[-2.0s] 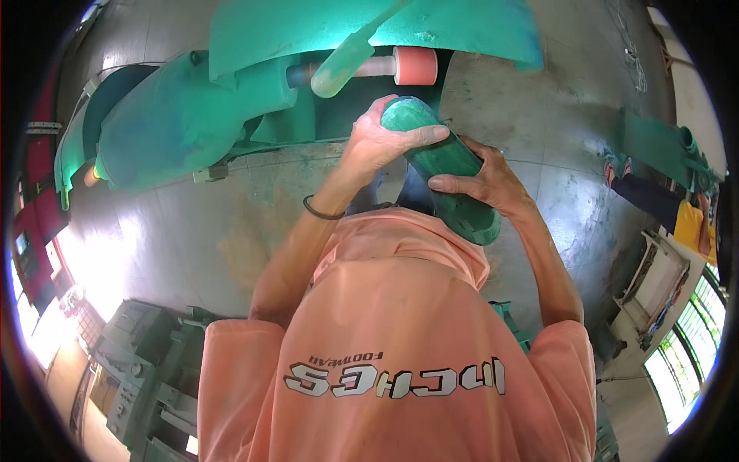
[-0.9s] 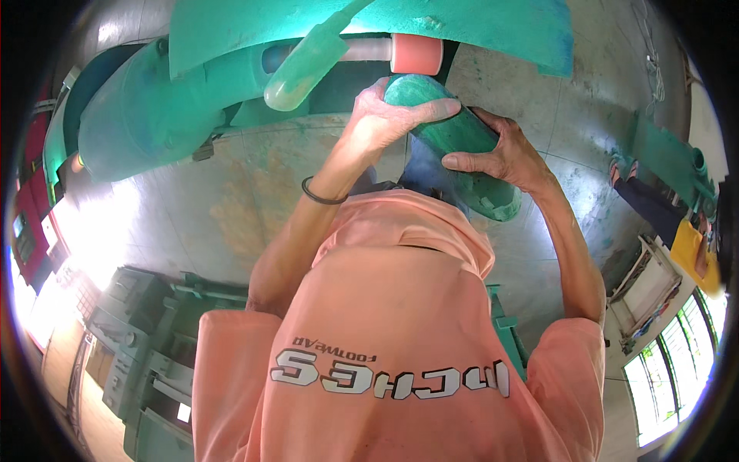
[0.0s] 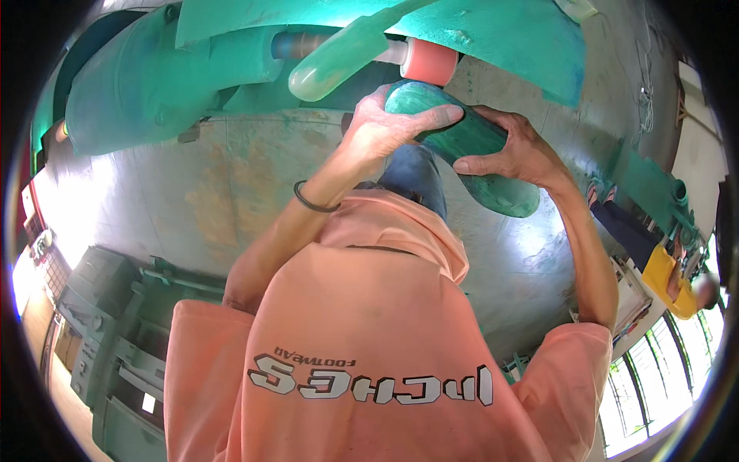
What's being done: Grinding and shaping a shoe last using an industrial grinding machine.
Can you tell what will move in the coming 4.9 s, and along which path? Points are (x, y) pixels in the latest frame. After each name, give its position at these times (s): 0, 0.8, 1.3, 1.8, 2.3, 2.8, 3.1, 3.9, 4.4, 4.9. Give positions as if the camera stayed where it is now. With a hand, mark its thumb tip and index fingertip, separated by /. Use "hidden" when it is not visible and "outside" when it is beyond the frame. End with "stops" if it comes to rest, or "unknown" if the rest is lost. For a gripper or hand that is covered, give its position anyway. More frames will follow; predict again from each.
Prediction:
left hand: (458, 115)/(427, 100) (450, 109)/(420, 94) (446, 114)/(417, 102) (445, 106)/(428, 100) (443, 104)/(427, 99) (437, 111)/(419, 99) (429, 106)/(417, 95) (442, 111)/(424, 96) (451, 121)/(428, 105) (459, 119)/(428, 96)
right hand: (461, 173)/(462, 115) (466, 162)/(467, 97) (484, 180)/(486, 118) (497, 167)/(511, 145) (493, 163)/(502, 150) (485, 164)/(507, 142) (482, 161)/(507, 120) (485, 164)/(511, 148) (485, 176)/(508, 161) (475, 175)/(488, 166)

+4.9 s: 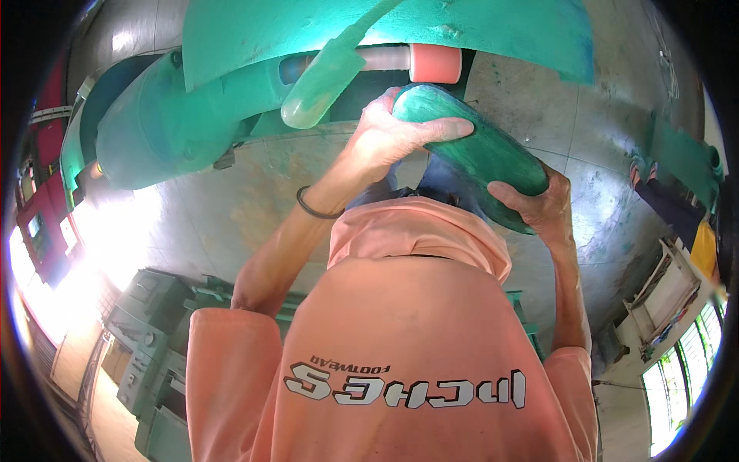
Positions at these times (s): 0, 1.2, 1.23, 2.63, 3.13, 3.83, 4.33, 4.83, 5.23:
green shoe last: (477, 151) (466, 157) (468, 156) (484, 126) (492, 122) (490, 120) (483, 127) (478, 123) (475, 116)
left hand: (464, 128)/(433, 105) (482, 141)/(433, 87) (484, 140)/(435, 86) (491, 127)/(456, 81) (497, 122)/(460, 78) (482, 112)/(450, 81) (467, 119)/(438, 84) (457, 117)/(429, 84) (451, 117)/(428, 80)
right hand: (492, 185)/(509, 170) (464, 190)/(474, 187) (466, 189)/(473, 185) (492, 170)/(518, 156) (505, 165)/(529, 147) (515, 153)/(541, 132) (511, 162)/(542, 137) (509, 157)/(541, 131) (507, 155)/(540, 129)

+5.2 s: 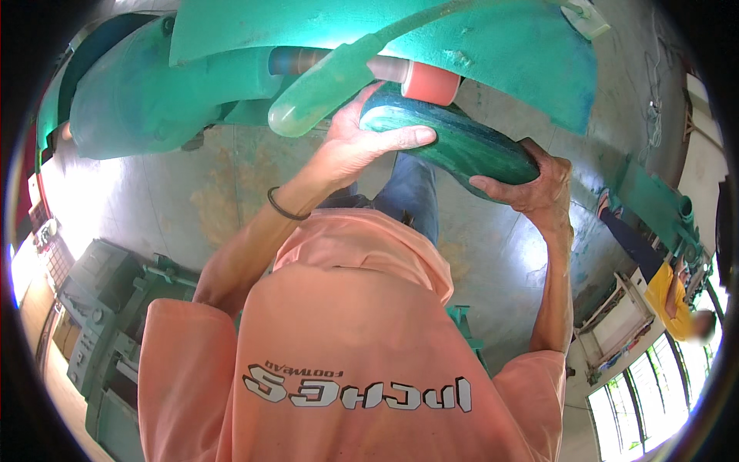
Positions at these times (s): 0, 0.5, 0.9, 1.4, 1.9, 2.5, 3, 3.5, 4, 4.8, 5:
green shoe last: (450, 137) (451, 140) (448, 139) (454, 142) (457, 147) (453, 152) (453, 158) (448, 159) (451, 148) (460, 143) (456, 144)
left hand: (428, 135)/(411, 94) (422, 139)/(417, 100) (425, 143)/(414, 95) (439, 142)/(417, 99) (446, 144)/(414, 98) (458, 150)/(409, 97) (467, 158)/(412, 94) (468, 161)/(419, 99) (462, 147)/(420, 95) (454, 137)/(432, 99) (451, 145)/(430, 99)
right hand: (475, 179)/(512, 159) (476, 182)/(518, 162) (474, 183)/(515, 161) (479, 183)/(515, 164) (476, 185)/(508, 169) (465, 194)/(492, 184) (456, 201)/(475, 195) (447, 204)/(467, 192) (453, 189)/(479, 183) (472, 178)/(500, 165) (473, 182)/(504, 167)

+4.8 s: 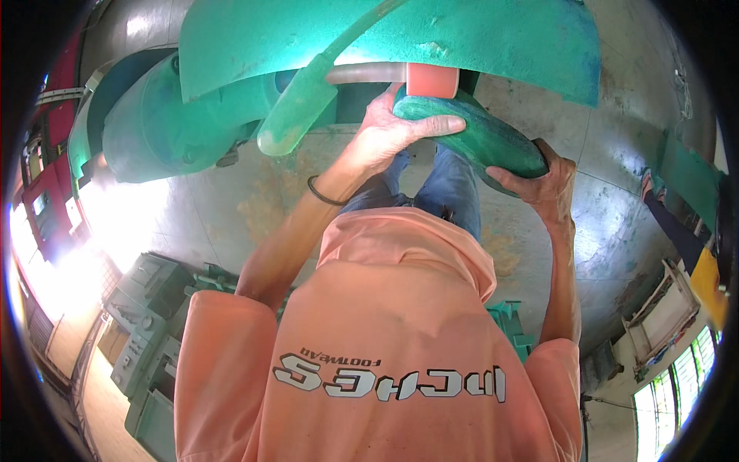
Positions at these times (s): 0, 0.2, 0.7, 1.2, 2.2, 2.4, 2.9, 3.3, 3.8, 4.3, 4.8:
green shoe last: (473, 136) (467, 138) (466, 142) (463, 141) (458, 133) (461, 133) (466, 134) (470, 134) (471, 135) (466, 129) (468, 129)
left hand: (459, 132)/(437, 93) (456, 141)/(433, 94) (458, 158)/(426, 94) (449, 150)/(424, 88) (430, 142)/(384, 95) (436, 143)/(395, 90) (443, 147)/(409, 95) (448, 143)/(422, 94) (446, 146)/(418, 91) (421, 143)/(397, 93) (430, 139)/(410, 88)
right hand: (492, 172)/(522, 154) (492, 176)/(525, 156) (567, 190)/(515, 168) (563, 179)/(515, 162) (570, 150)/(523, 142) (573, 153)/(525, 143) (579, 164)/(526, 149) (574, 165)/(526, 153) (580, 166)/(527, 150) (568, 139)/(520, 130) (582, 160)/(531, 142)

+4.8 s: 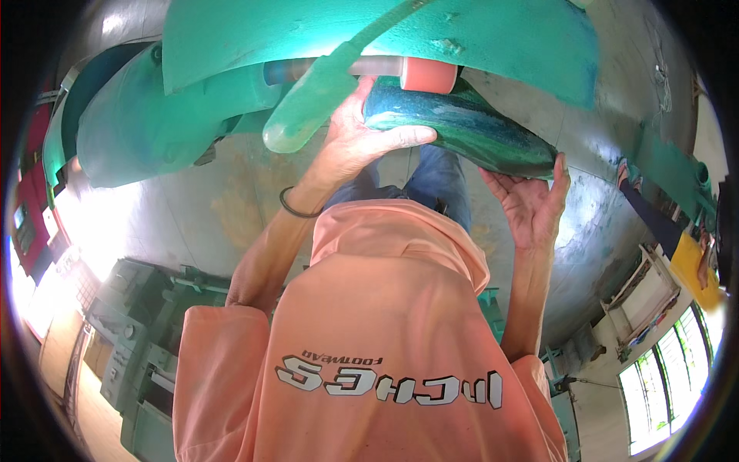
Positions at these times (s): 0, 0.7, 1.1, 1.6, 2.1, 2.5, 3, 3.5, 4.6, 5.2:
green shoe last: (460, 126) (453, 125) (456, 145) (437, 162) (418, 155) (418, 165) (415, 159) (413, 158) (389, 160) (351, 132)
left hand: (425, 136)/(403, 85) (412, 140)/(395, 86) (449, 168)/(420, 92) (434, 209)/(447, 146) (395, 226)/(391, 198) (384, 229)/(380, 202) (381, 227)/(376, 201) (382, 224)/(377, 196) (358, 202)/(352, 133) (305, 197)/(291, 126)
right hand: (567, 157)/(517, 138) (560, 148)/(514, 134) (547, 181)/(507, 165) (446, 146)/(419, 129) (439, 153)/(402, 140) (437, 161)/(393, 152) (436, 153)/(397, 144) (437, 151)/(397, 143) (389, 191)/(412, 126) (388, 145)/(390, 113)

